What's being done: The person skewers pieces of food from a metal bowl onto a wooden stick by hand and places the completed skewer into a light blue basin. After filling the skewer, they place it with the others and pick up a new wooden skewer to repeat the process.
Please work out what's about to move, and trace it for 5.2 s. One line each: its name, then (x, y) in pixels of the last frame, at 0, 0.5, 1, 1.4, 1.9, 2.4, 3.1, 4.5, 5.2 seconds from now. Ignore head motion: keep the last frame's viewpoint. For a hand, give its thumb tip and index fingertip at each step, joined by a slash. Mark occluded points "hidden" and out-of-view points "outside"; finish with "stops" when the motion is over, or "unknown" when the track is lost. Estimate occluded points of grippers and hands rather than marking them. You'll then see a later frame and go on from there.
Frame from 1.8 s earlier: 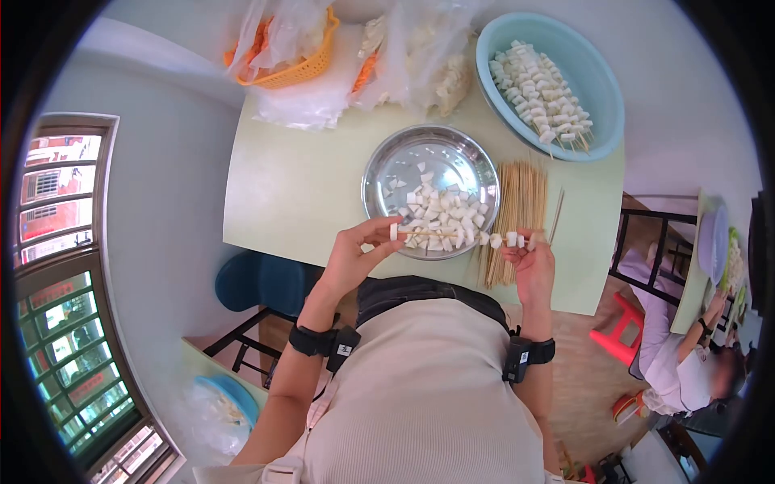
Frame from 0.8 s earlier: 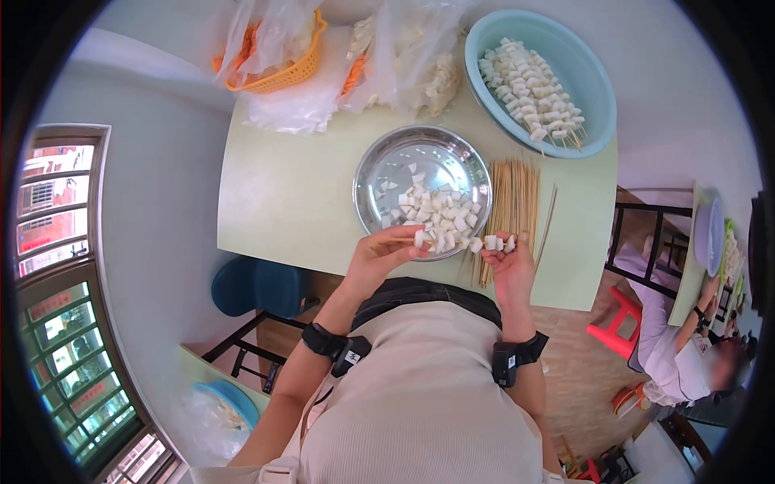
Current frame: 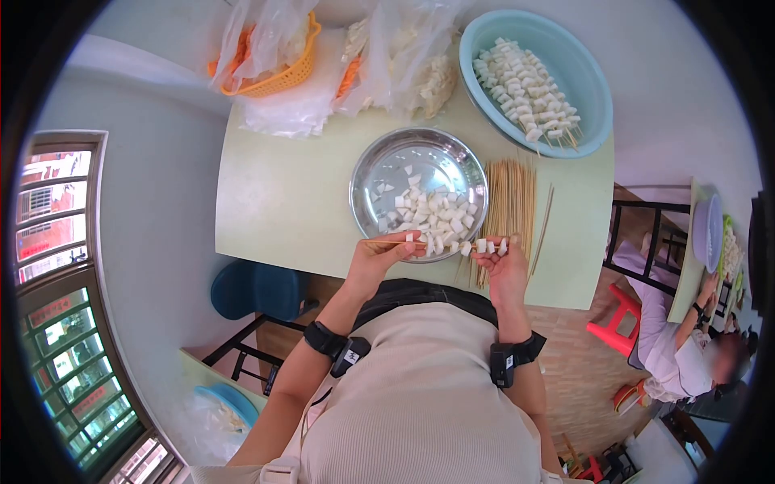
wooden skewer with white food pieces: (441, 246) (438, 246) (437, 246) (434, 247) (438, 248) (485, 237) (484, 235) (469, 228) (484, 223)
white food chunk: hidden hidden hidden hidden hidden (400, 202) (407, 212) (419, 204) hidden
left hand: (411, 245)/(417, 234) (417, 248)/(422, 237) (416, 246)/(415, 240) (415, 245)/(410, 245) (410, 244)/(412, 248) (398, 211)/(400, 195) (408, 219)/(401, 210) (421, 213)/(412, 211) (406, 232)/(405, 222)
right hand: (519, 237)/(488, 240) (515, 238)/(484, 242) (514, 237)/(482, 242) (512, 238)/(480, 242) (516, 238)/(485, 243) (560, 252)/(534, 247) (554, 245)/(526, 241) (527, 242)/(500, 236) (547, 247)/(522, 241)

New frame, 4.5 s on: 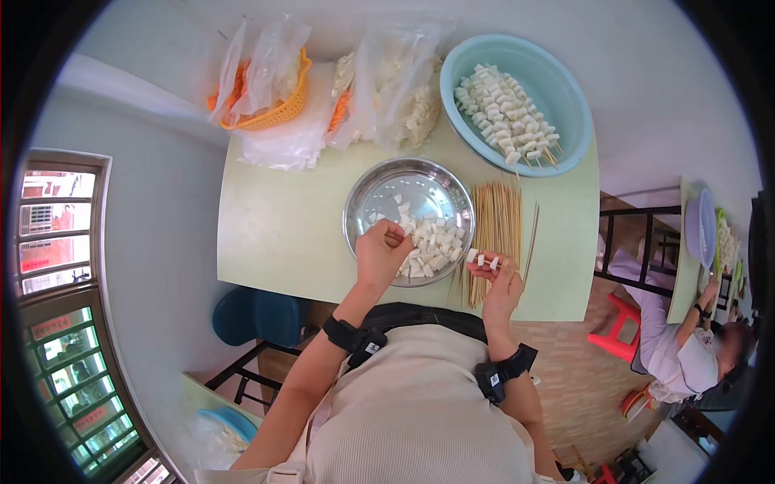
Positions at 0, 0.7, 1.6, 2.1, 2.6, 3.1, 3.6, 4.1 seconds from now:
wooden skewer with white food pieces: (454, 250) (471, 245) (461, 250) (461, 251) (460, 251) (454, 252) (449, 249) (468, 250)
left hand: (409, 240)/(400, 238) (398, 257)/(396, 248) (384, 235)/(379, 229) (388, 237)/(381, 232) (389, 238)/(383, 234) (388, 237)/(384, 232) (405, 245)/(399, 233) (382, 256)/(381, 244)
right hand: (510, 260)/(485, 257) (532, 263)/(508, 260) (535, 260)/(506, 257) (534, 261)/(505, 258) (534, 261)/(505, 259) (524, 259)/(496, 260) (517, 257)/(489, 257) (539, 262)/(513, 260)

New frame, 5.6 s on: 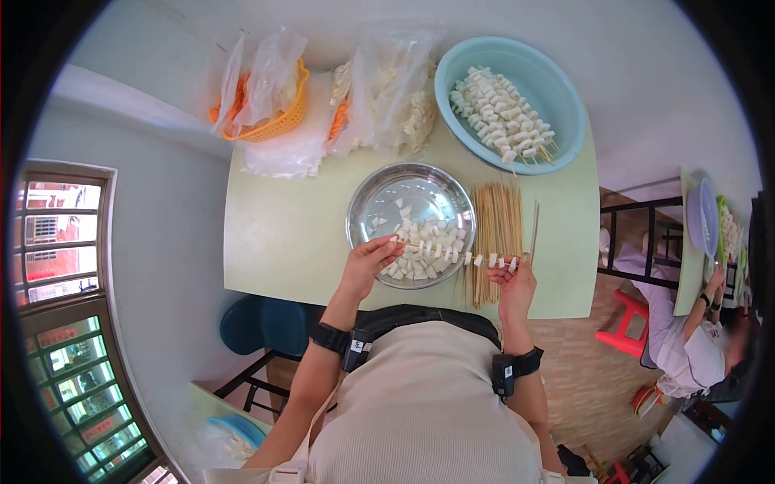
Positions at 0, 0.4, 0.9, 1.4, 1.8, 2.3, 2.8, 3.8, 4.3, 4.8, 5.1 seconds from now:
left hand: (390, 244)/(396, 239) (391, 246)/(397, 240) (380, 237)/(388, 233) (385, 236)/(390, 232) (384, 239)/(389, 237) (381, 239)/(387, 239) (388, 239)/(394, 234) (408, 246)/(409, 242) (401, 239)/(405, 242) stops
right hand: (529, 257)/(503, 260) (525, 256)/(500, 262) (516, 258)/(491, 259) (519, 258)/(492, 260) (517, 257)/(490, 260) (517, 257)/(489, 258) (519, 258)/(491, 260) (515, 256)/(489, 256) stops

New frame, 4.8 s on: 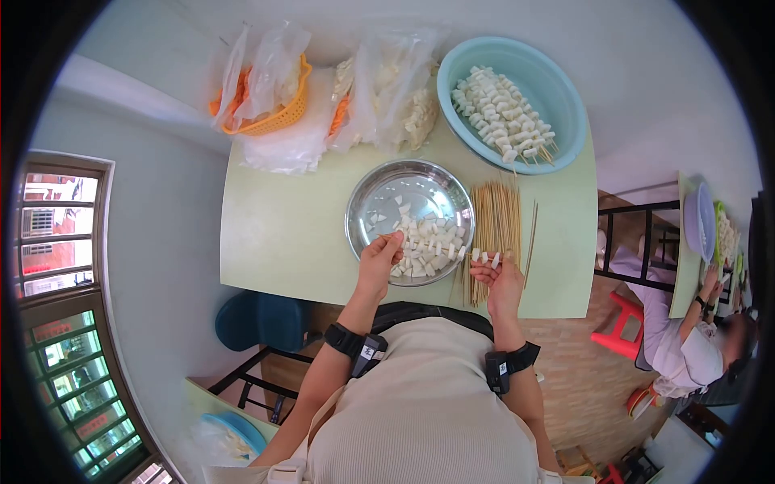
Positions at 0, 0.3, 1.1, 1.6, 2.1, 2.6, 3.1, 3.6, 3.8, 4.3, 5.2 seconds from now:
wooden skewer with white food pieces: (451, 250) (451, 251) (456, 244) (472, 272) (437, 257) (437, 257) (439, 247) (466, 253) (466, 259) (460, 264) (451, 265)
white food chunk: hidden hidden hidden hidden (405, 240) (414, 241) (422, 244) hidden hidden hidden hidden
left hand: (399, 235)/(402, 240) (395, 234)/(402, 239) (410, 226)/(413, 232) (436, 264)/(432, 256) (407, 243)/(400, 236) (415, 246)/(409, 237) (422, 250)/(417, 241) (397, 247)/(394, 237) (413, 248)/(410, 233) (416, 244)/(409, 235) (425, 251)/(420, 247)
right hand: (512, 251)/(485, 255) (511, 252)/(486, 256) (449, 251)/(446, 226) (469, 281)/(468, 266) (438, 260)/(433, 249) (436, 260)/(436, 251) (431, 251)/(437, 235) (470, 262)/(467, 240) (470, 269)/(467, 248) (461, 272)/(457, 252) (450, 268)/(445, 247)

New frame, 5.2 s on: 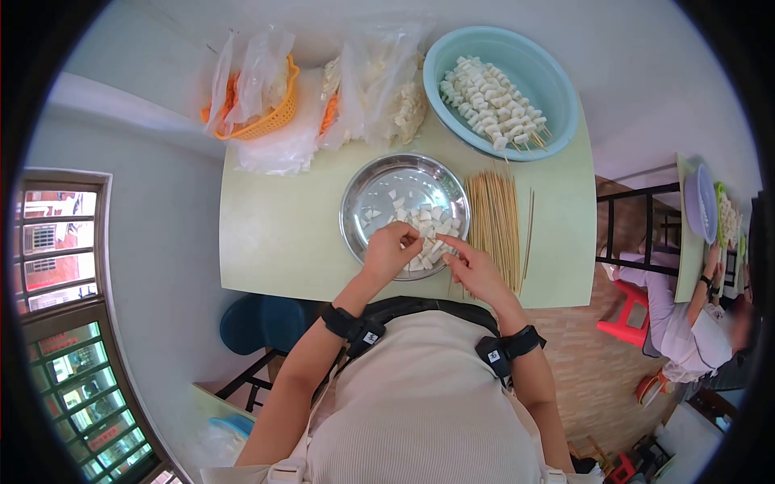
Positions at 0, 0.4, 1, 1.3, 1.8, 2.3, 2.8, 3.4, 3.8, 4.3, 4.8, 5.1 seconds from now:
wooden skewer with white food pieces: (447, 257) (445, 253) (444, 249) (454, 249) (452, 253) (446, 255) (445, 250) (445, 256) (470, 263) (512, 94) (509, 99) (509, 99)
left hand: (420, 243)/(415, 239) (423, 246)/(417, 243) (423, 245)/(420, 238) (398, 233)/(394, 225) (407, 248)/(400, 239) (421, 240)/(416, 231) (427, 242)/(421, 231) (417, 240)/(421, 234) (415, 240)/(416, 232) (369, 262)/(366, 250) (379, 263)/(376, 245) (385, 258)/(382, 245)
right hand: (445, 259)/(440, 238) (444, 257)/(439, 236) (441, 252)/(437, 229) (457, 255)/(453, 235) (453, 259)/(449, 240) (445, 259)/(439, 240) (446, 254)/(442, 233) (446, 256)/(438, 240) (458, 241)/(453, 211) (504, 70)/(503, 60) (581, 166)/(582, 156) (552, 275)/(553, 274)

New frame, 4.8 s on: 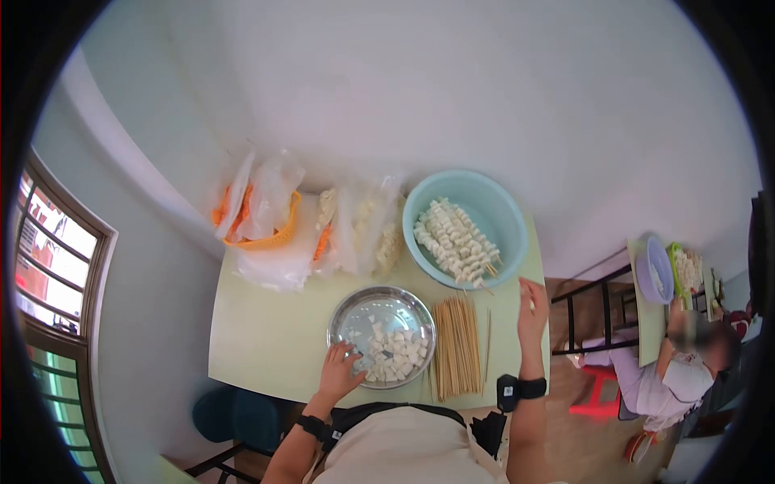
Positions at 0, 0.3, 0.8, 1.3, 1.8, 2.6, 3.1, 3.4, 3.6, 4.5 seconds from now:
bare wooden skewer: hidden hidden (487, 347) (480, 346) (485, 353) (470, 350) (464, 354) (458, 365) (457, 363) (459, 358)
left hand: (361, 373)/(359, 358) (366, 370)/(363, 359) (367, 365)/(361, 359) (365, 360)/(363, 357) (370, 380)/(364, 359) (410, 347)/(405, 326) (367, 361)/(369, 346) (370, 378)/(371, 361) (376, 366)/(376, 351) (397, 365)/(396, 355)
right hand: (522, 289)/(524, 280) (510, 374)/(511, 374) (485, 361)/(489, 362) (483, 364)/(486, 364) (489, 365)/(488, 364) (467, 350)/(462, 349) (481, 352)/(473, 358) (450, 361)/(449, 363) (447, 358)/(442, 361) (436, 360)/(431, 361)

